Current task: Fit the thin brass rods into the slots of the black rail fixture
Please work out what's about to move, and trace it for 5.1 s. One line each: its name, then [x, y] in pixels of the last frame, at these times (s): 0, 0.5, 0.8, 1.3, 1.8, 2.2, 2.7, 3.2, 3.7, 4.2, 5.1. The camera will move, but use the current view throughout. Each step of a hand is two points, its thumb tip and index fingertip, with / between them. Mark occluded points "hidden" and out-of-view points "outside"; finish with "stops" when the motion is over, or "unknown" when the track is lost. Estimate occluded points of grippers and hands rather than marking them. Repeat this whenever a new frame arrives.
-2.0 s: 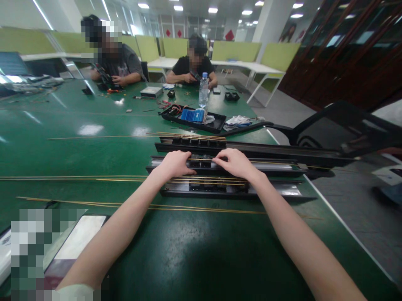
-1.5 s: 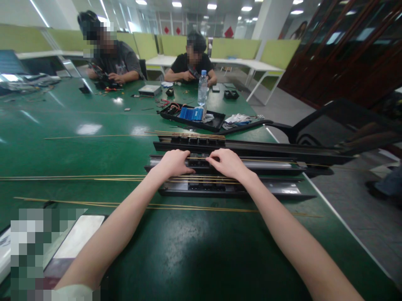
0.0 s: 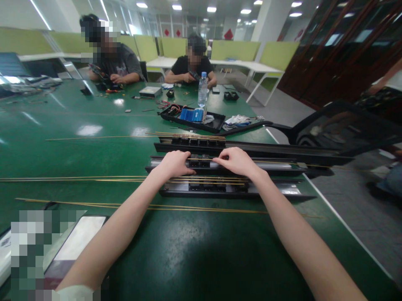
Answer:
thin brass rod: [254, 162] [256, 162] [256, 163] [257, 163] [258, 163] [259, 164] [259, 163] [260, 162] [260, 162] [261, 163] [264, 163]
right hand: [214, 159]/[219, 163] [216, 159]/[220, 163] [217, 159]/[221, 163] [220, 159]/[223, 162] [223, 160]/[225, 163] [226, 161]/[225, 164] [216, 156]/[217, 160] [209, 158]/[212, 163] [212, 158]/[215, 162] [214, 159]/[217, 162] [223, 159]/[227, 165]

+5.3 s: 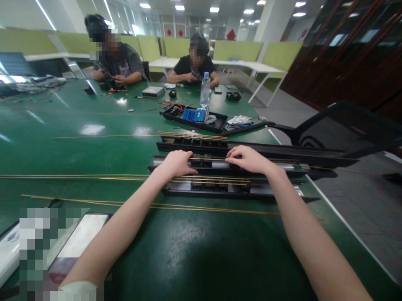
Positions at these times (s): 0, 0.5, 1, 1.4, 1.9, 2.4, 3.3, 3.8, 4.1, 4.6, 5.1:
thin brass rod: [266, 163] [265, 163] [259, 163] [250, 162] [252, 162] [255, 162] [260, 162] stops
right hand: [227, 159]/[229, 165] [227, 159]/[228, 164] [219, 156]/[220, 160] [211, 160]/[213, 164] [212, 159]/[215, 163] [216, 160]/[219, 164] [225, 160]/[228, 165] [227, 160]/[228, 165] [227, 158]/[227, 162] [208, 158]/[212, 164] [210, 158]/[214, 163]

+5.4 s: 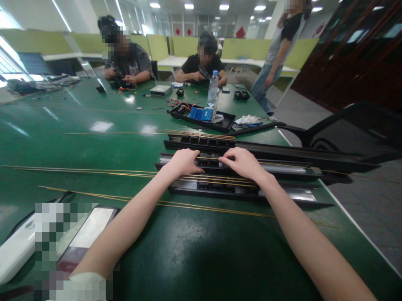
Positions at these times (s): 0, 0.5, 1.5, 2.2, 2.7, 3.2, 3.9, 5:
right hand: [220, 158]/[223, 163] [225, 159]/[227, 164] [233, 160]/[236, 164] [236, 160]/[236, 165] [238, 160]/[236, 163] [239, 159]/[237, 162] [236, 157]/[235, 161] [216, 158]/[219, 163]

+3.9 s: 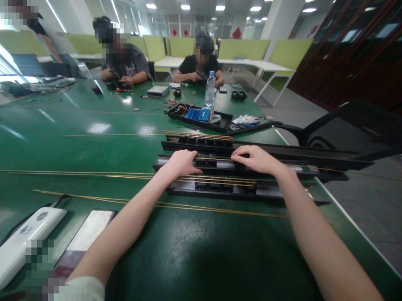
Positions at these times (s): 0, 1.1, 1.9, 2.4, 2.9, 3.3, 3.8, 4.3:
right hand: [233, 157]/[232, 161] [213, 158]/[217, 163] [214, 158]/[218, 163] [217, 158]/[221, 163] [221, 158]/[226, 163] [222, 159]/[228, 163] [226, 159]/[231, 165] [229, 159]/[234, 165]

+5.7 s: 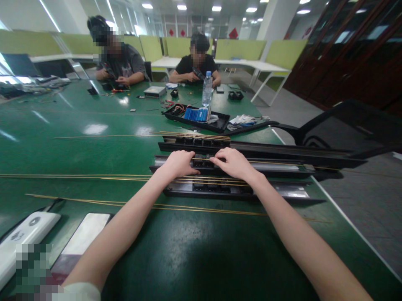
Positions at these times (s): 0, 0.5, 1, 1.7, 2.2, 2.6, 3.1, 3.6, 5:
right hand: [211, 158]/[215, 164] [212, 159]/[216, 165] [214, 159]/[219, 163] [217, 159]/[221, 163] [218, 159]/[223, 163] [220, 160]/[226, 164] [227, 160]/[229, 164] [230, 155]/[230, 158] [219, 159]/[223, 164]

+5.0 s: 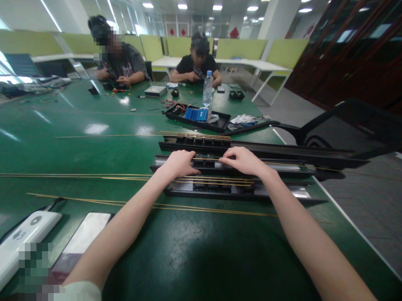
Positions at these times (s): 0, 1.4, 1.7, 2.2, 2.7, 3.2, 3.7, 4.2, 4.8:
right hand: [220, 159]/[224, 164] [233, 163]/[231, 165] [222, 155]/[222, 159] [213, 158]/[217, 163] [221, 159]/[222, 162] [227, 159]/[227, 162] [233, 161]/[230, 162] [236, 161]/[232, 163] [215, 157]/[219, 161]

